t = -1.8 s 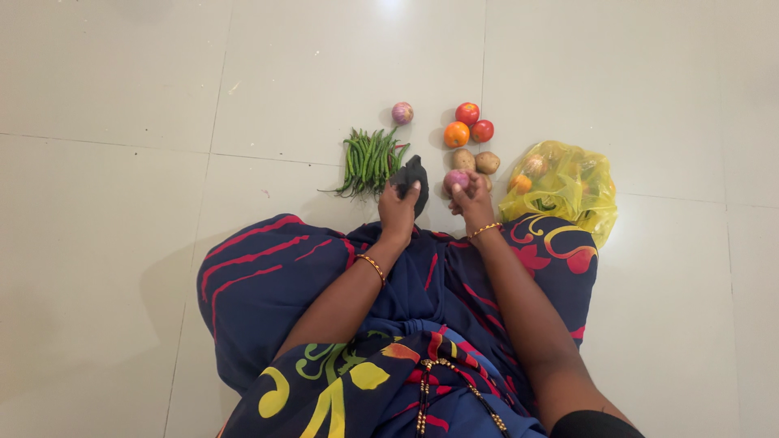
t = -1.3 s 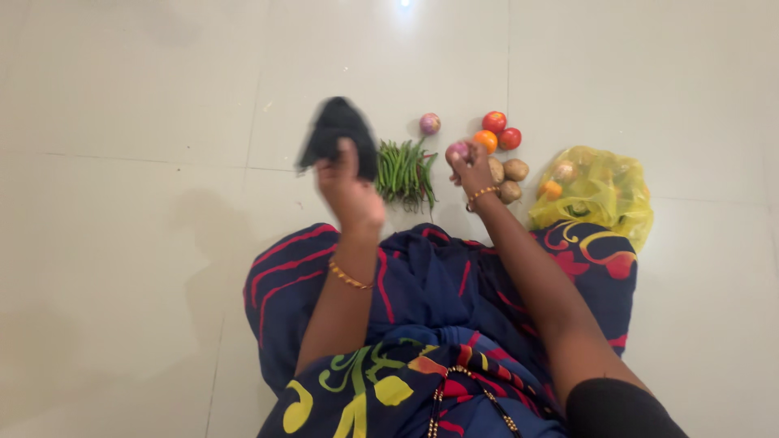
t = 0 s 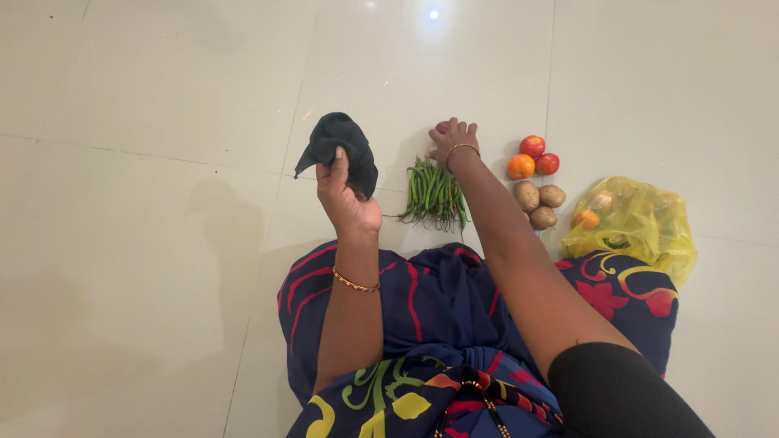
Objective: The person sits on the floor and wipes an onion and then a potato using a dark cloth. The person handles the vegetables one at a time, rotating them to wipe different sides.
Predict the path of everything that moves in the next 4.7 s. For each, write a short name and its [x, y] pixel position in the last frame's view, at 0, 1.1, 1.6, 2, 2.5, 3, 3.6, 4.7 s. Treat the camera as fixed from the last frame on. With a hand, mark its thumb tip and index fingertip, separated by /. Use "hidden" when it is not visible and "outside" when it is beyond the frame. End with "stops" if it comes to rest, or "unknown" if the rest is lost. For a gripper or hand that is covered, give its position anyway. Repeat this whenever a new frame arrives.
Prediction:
dark cloth: [340, 148] [371, 155] [391, 173] [396, 172] [401, 172] [409, 172] [423, 172] [477, 202]
left hand: [337, 150]/[334, 140] [352, 153]/[365, 140] [368, 162]/[387, 156] [377, 160]/[394, 158] [383, 159]/[401, 157] [392, 159]/[404, 160] [411, 161]/[421, 162] [482, 207]/[482, 206]
right hand: [427, 155]/[435, 136] [610, 233]/[615, 235] [616, 218]/[632, 188] [637, 225]/[635, 221] [608, 210]/[629, 200] [607, 214]/[630, 208] [622, 227]/[639, 223] [484, 231]/[500, 204]

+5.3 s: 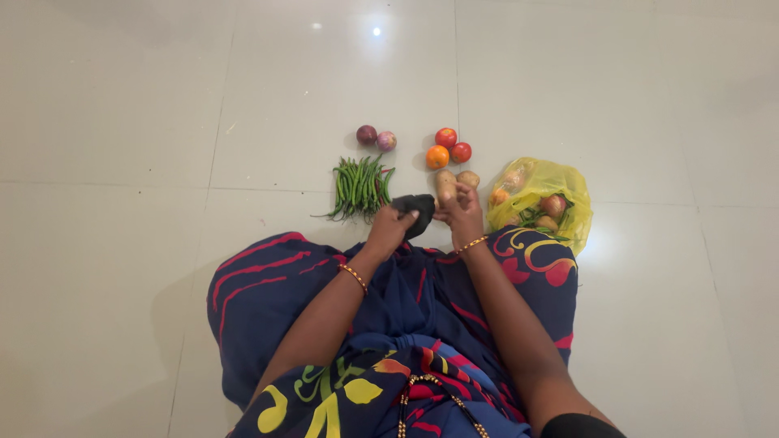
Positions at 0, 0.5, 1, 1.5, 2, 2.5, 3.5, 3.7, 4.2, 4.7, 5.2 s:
dark cloth: [415, 211] [392, 208] [408, 211] [399, 207] [413, 204] [409, 206] [427, 209] [427, 208] [417, 207] [392, 216] [387, 209]
small brown potato: [447, 192] [440, 212] [430, 206] [426, 213] [431, 208] [425, 208] hidden hidden [434, 214] [408, 223] [406, 219]
left hand: [417, 213]/[418, 206] [392, 205]/[392, 202] [411, 211]/[410, 204] [401, 205]/[401, 200] [417, 210]/[414, 205] [414, 213]/[410, 205] [403, 261]/[385, 268] [403, 262]/[391, 266] [396, 254]/[400, 245] [394, 215]/[397, 212] [387, 207]/[391, 208]
right hand: [448, 195]/[454, 185] [438, 219]/[445, 203] [429, 207]/[431, 196] [419, 216]/[428, 204] [433, 206]/[435, 201] [425, 208]/[423, 200] [430, 207]/[438, 206] [430, 207]/[437, 205] [423, 210]/[430, 205] [406, 233]/[402, 212] [402, 230]/[407, 206]

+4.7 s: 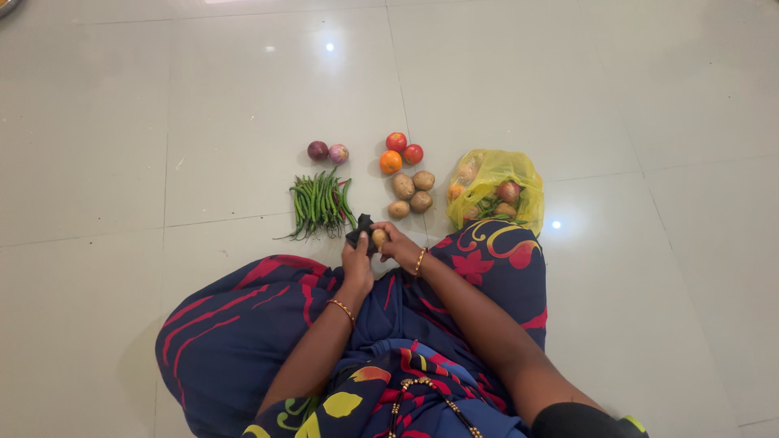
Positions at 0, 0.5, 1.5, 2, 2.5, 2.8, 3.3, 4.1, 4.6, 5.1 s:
dark cloth: [362, 232] [355, 227] [415, 179] [422, 185] [407, 183] [409, 186] [394, 197] [396, 205] [377, 204] [405, 205]
small brown potato: [379, 237] [375, 234] [417, 200] [419, 197] [422, 192] [424, 190] [420, 192] [418, 200] [402, 213] [420, 197]
left hand: [363, 232]/[367, 228] [355, 225]/[360, 225] [410, 186]/[409, 172] [432, 209]/[425, 185] [418, 200]/[408, 178] [413, 201]/[406, 182] [389, 194]/[392, 191] [404, 201]/[383, 190] [385, 205]/[371, 196] [408, 206]/[405, 200]
right hand: [378, 247]/[371, 227] [373, 246]/[374, 221] [417, 205]/[414, 186] [431, 189]/[432, 177] [413, 209]/[413, 181] [424, 198]/[423, 179] [426, 190]/[425, 179] [430, 197]/[419, 187] [401, 226]/[400, 198] [413, 205]/[419, 189]

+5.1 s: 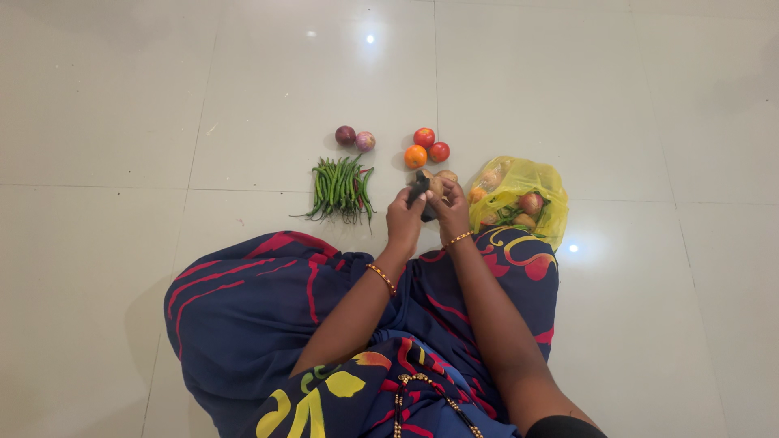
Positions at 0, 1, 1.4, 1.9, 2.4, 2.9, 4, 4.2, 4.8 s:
dark cloth: [420, 192] [413, 184] [415, 186] [419, 188] [415, 188] [404, 186] [409, 180] [412, 179] [417, 184]
small brown potato: [436, 187] [424, 192] [425, 194] [430, 193] [426, 189] [409, 200] [414, 196] [412, 200] hidden
left hand: [423, 194]/[421, 188] [427, 193]/[413, 178] [418, 197]/[409, 177] [420, 196]/[416, 179] [418, 197]/[413, 182] [401, 189]/[402, 180] [405, 184]/[409, 177] [401, 182]/[407, 176] [423, 189]/[413, 178]
right hand: [428, 194]/[436, 179] [426, 198]/[427, 189] [435, 190]/[423, 186] [437, 191]/[438, 187] [424, 196]/[433, 183] [408, 213]/[411, 188] [411, 212]/[417, 184] [412, 211]/[410, 190] [422, 200]/[425, 187]

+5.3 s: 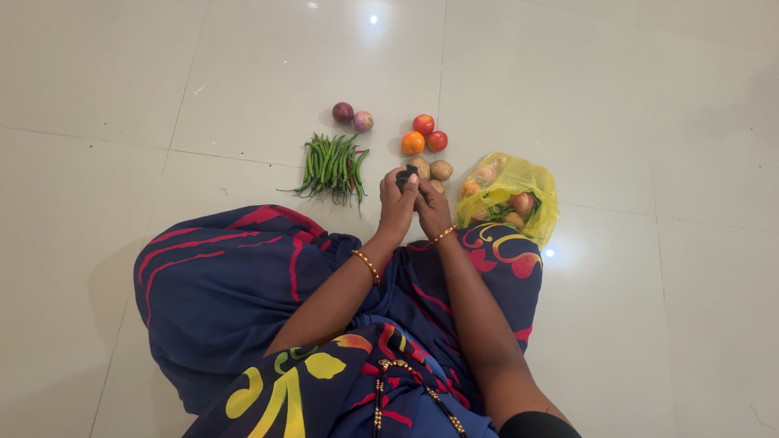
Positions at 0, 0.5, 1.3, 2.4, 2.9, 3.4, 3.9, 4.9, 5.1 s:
dark cloth: [407, 178] [410, 179] [409, 179] [374, 208] [373, 195] [380, 196] [384, 195] [380, 202] [381, 201]
small brown potato: hidden hidden hidden [384, 210] [399, 198] [395, 200] [396, 196] [390, 200] [389, 199]
left hand: [413, 178]/[403, 170] [416, 181]/[407, 172] [404, 173]/[404, 174] [385, 229]/[380, 208] [373, 198]/[369, 189] [377, 205]/[384, 197] [378, 207]/[381, 192] [372, 200]/[385, 202] [371, 200]/[385, 200]
right hand: [412, 191]/[408, 180] [420, 185]/[413, 182] [413, 197]/[404, 185] [385, 216]/[388, 201] [398, 204]/[410, 188] [389, 208]/[403, 190] [392, 206]/[403, 188] [384, 215]/[395, 189] [385, 215]/[394, 189]

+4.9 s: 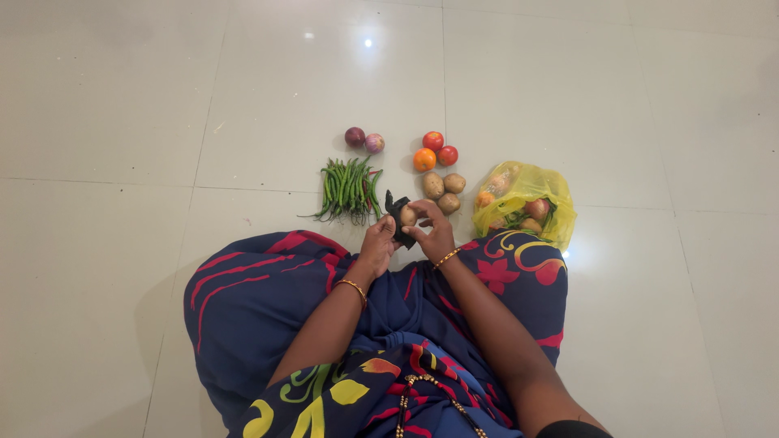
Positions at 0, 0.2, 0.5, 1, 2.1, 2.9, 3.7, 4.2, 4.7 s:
dark cloth: [398, 218] [399, 217] [396, 216] [402, 217] [399, 221] [395, 223] [399, 216] [403, 203] [423, 195]
small brown potato: [408, 215] [407, 215] [403, 223] [414, 214] [410, 217] [406, 220] [411, 212] [414, 211] [433, 206]
left hand: [390, 217]/[403, 217] [389, 216]/[402, 216] [387, 216]/[401, 215] [398, 222]/[405, 212] [392, 221]/[403, 216] [394, 222]/[400, 212] [408, 220]/[408, 211] [406, 207]/[411, 201] [424, 213]/[413, 189]
right hand: [404, 230]/[411, 204] [404, 231]/[411, 204] [402, 238]/[405, 212] [409, 228]/[418, 202] [405, 232]/[411, 206] [403, 234]/[407, 209] [410, 224]/[413, 201] [412, 224]/[416, 199] [424, 215]/[431, 194]

